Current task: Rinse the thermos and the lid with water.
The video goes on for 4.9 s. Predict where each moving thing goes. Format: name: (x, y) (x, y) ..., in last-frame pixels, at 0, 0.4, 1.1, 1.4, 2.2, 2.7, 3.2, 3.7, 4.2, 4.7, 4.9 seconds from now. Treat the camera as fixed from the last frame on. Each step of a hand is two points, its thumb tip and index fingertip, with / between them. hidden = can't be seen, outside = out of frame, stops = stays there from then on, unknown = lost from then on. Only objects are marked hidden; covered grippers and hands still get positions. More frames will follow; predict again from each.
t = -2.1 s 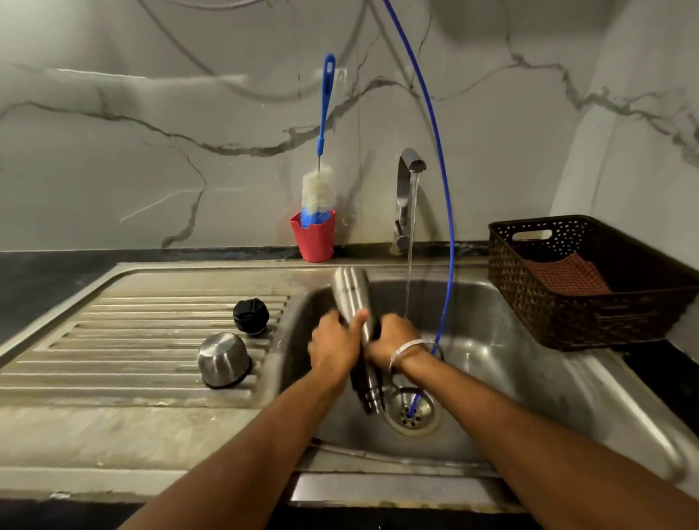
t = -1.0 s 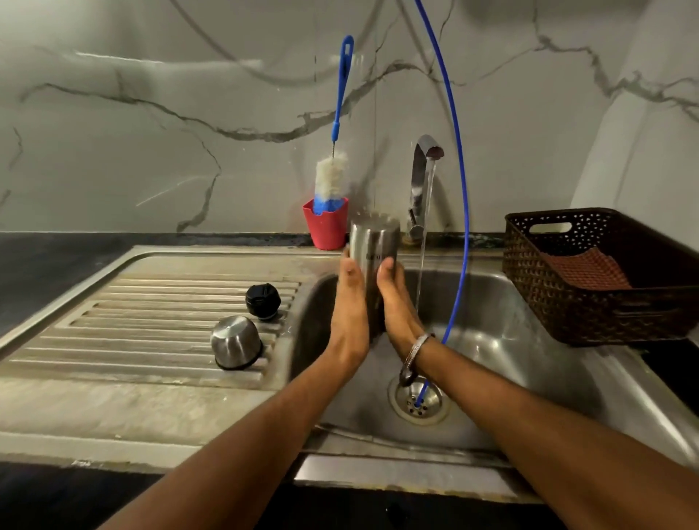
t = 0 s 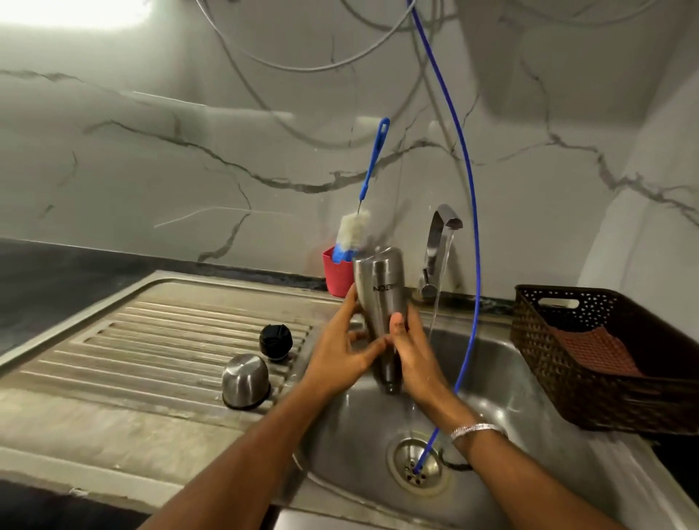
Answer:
stainless steel thermos: (383, 317) (387, 309) (410, 298) (403, 303) (391, 321) (374, 333) (282, 246) (283, 263) stops
black thermos stopper: (275, 341) (275, 341) (275, 341) (275, 341) (275, 341) (275, 341) (275, 341) (275, 341) (275, 341) (279, 338) (291, 341)
left hand: (389, 342)/(365, 286) (388, 332)/(366, 281) (403, 331)/(381, 275) (394, 330)/(377, 280) (394, 330)/(376, 293) (388, 351)/(371, 312) (300, 264)/(269, 231) (298, 287)/(266, 250) (293, 297)/(232, 254) (288, 341)/(283, 309) (291, 347)/(292, 325)
right hand: (396, 313)/(390, 292) (387, 312)/(385, 294) (405, 308)/(413, 289) (400, 311)/(403, 296) (394, 310)/(394, 301) (379, 330)/(380, 309) (357, 353)/(372, 330) (357, 366)/(375, 330) (365, 366)/(391, 332) (368, 364)/(418, 324) (374, 367)/(419, 326)

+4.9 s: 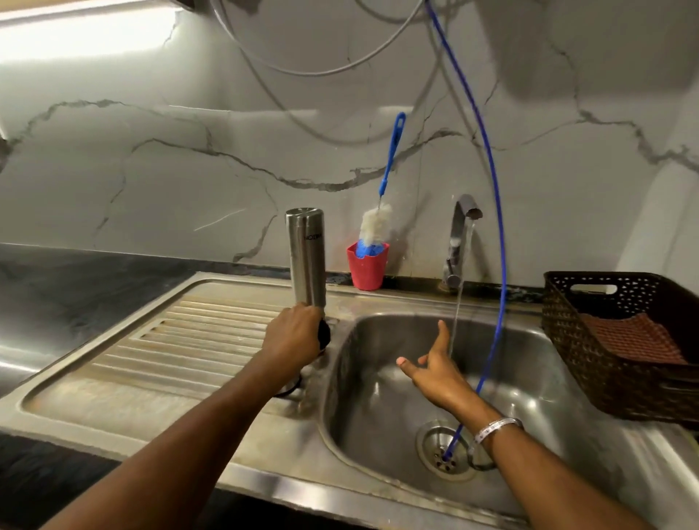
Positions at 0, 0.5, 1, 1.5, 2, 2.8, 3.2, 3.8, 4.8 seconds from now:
black thermos stopper: (318, 334) (450, 325) (447, 331) (453, 331) (448, 342) (446, 341) (443, 334) (452, 340) (460, 335)
left hand: (318, 340)/(318, 319) (441, 320)/(454, 319) (436, 315)/(458, 326) (442, 319)/(462, 325) (427, 332)/(453, 347) (429, 317)/(451, 335) (425, 317)/(451, 336) (446, 319)/(455, 327) (444, 342)/(459, 346)
right hand: (397, 357)/(442, 317) (455, 324)/(453, 309) (449, 313)/(451, 323) (451, 323)/(452, 325) (444, 333)/(452, 332) (446, 325)/(444, 333) (442, 327)/(444, 323) (460, 322)/(459, 347) (456, 331)/(465, 316)

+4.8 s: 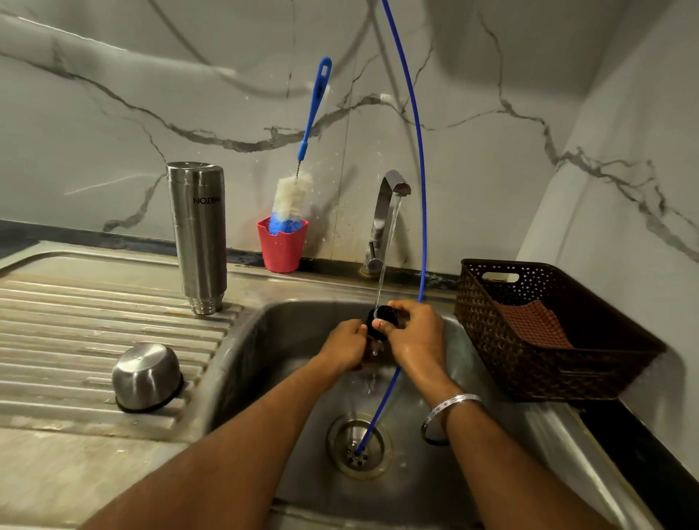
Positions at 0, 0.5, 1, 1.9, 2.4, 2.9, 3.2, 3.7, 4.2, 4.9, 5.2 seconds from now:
black thermos stopper: (381, 322) (372, 322) (373, 332) (361, 338) (370, 339) (374, 324) (375, 330) (370, 331) (365, 321) (376, 322) (371, 308)
left hand: (364, 330)/(379, 335) (380, 321)/(371, 302) (378, 346)/(373, 310) (367, 344)/(363, 321) (359, 321)/(367, 354) (367, 328)/(381, 324) (364, 312)/(375, 332) (367, 308)/(381, 328) (370, 305)/(373, 323) (377, 294)/(374, 315) (364, 288)/(371, 311)
right hand: (376, 319)/(387, 302) (385, 331)/(370, 337) (381, 322)/(368, 333) (380, 332)/(363, 347) (370, 317)/(364, 329) (364, 321)/(373, 312) (364, 333)/(368, 311) (379, 306)/(380, 317) (376, 301)/(375, 309) (390, 307)/(371, 318) (384, 293)/(378, 303)

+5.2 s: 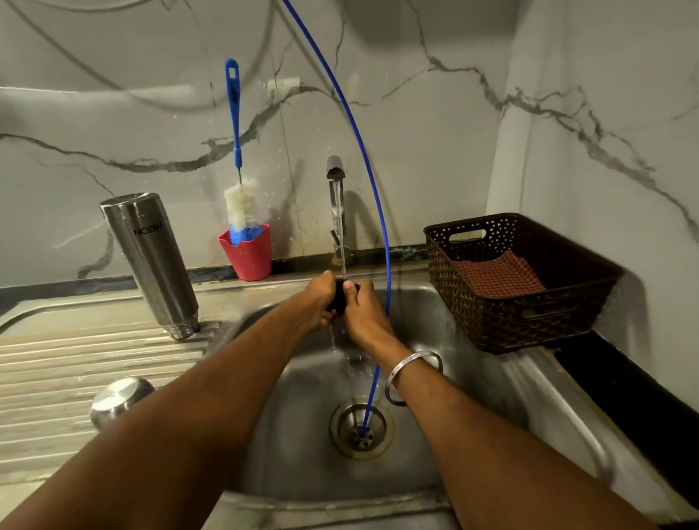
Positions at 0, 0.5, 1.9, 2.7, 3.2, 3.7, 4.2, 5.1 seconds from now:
black thermos stopper: (341, 296) (348, 311) (350, 307) (308, 331) (320, 354) (315, 316) (308, 352) (312, 338)
left hand: (331, 278)/(342, 299) (340, 279)/(349, 298) (335, 310)/(357, 310) (316, 354)/(311, 332) (328, 374)/(318, 342) (287, 341)/(287, 299) (275, 338)/(284, 321) (280, 344)/(294, 332)
right hand: (348, 279)/(347, 290) (351, 290)/(339, 300) (348, 300)/(358, 292) (348, 318)/(354, 312) (340, 354)/(331, 342) (311, 337)/(307, 293) (301, 365)/(305, 328) (303, 359)/(309, 323)

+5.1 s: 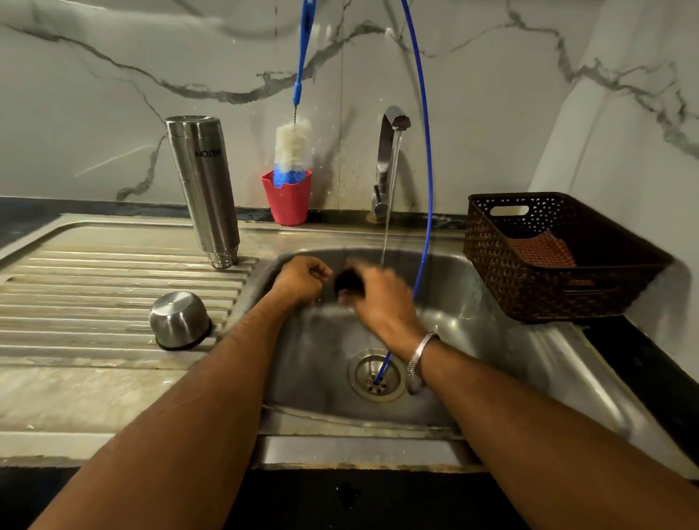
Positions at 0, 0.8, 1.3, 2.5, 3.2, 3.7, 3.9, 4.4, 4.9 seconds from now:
black thermos stopper: (349, 284) (337, 241) (331, 255) (199, 272) stops
steel cup lid: (179, 320) (179, 320) (179, 320) (179, 320) (244, 302) (384, 260) (380, 268) (386, 265) (384, 261)
left hand: (314, 288)/(330, 278) (352, 247)/(345, 222) (349, 254)/(348, 235) (210, 271)/(196, 237) (255, 298)/(251, 271) (381, 231)/(388, 248) (374, 246)/(386, 260) (373, 243)/(389, 257) (368, 235)/(386, 252)
right hand: (338, 302)/(346, 271) (330, 285)/(364, 230) (340, 320)/(349, 306) (323, 320)/(323, 313) (327, 281)/(336, 308) (385, 243)/(373, 249) (384, 252)/(373, 255) (390, 251)/(378, 257) (388, 257)/(374, 254)

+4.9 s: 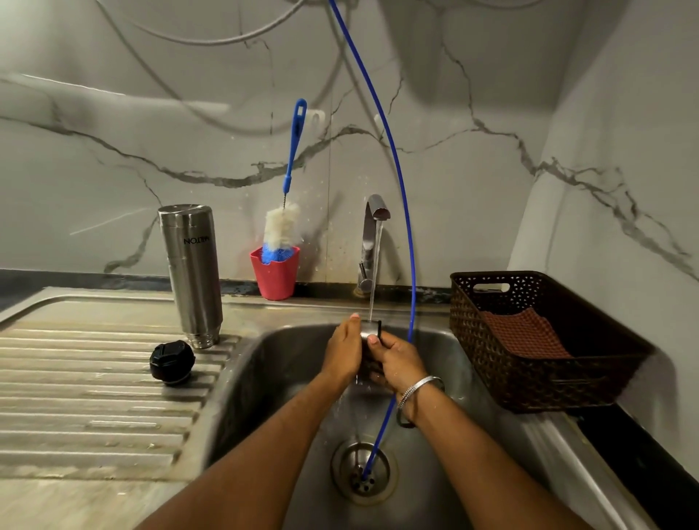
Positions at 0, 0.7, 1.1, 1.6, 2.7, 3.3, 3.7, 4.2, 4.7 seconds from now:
steel cup lid: (369, 342) (362, 347) (367, 337) (364, 344) (365, 328) (374, 343) (368, 335) (366, 339) (362, 339)
left hand: (353, 314)/(371, 332) (349, 321)/(370, 348) (364, 315)/(381, 336) (360, 327)/(374, 343) (344, 306)/(359, 311) (355, 316)/(363, 330) (362, 305)/(373, 320) (358, 322)/(375, 341) (351, 316)/(368, 328)
right hand: (372, 339)/(358, 336) (361, 349)/(354, 339) (366, 325)/(368, 334) (370, 326)/(363, 329) (388, 309)/(363, 330) (373, 320)/(372, 331) (375, 322)/(366, 325) (368, 332)/(359, 331) (358, 337)/(353, 333)

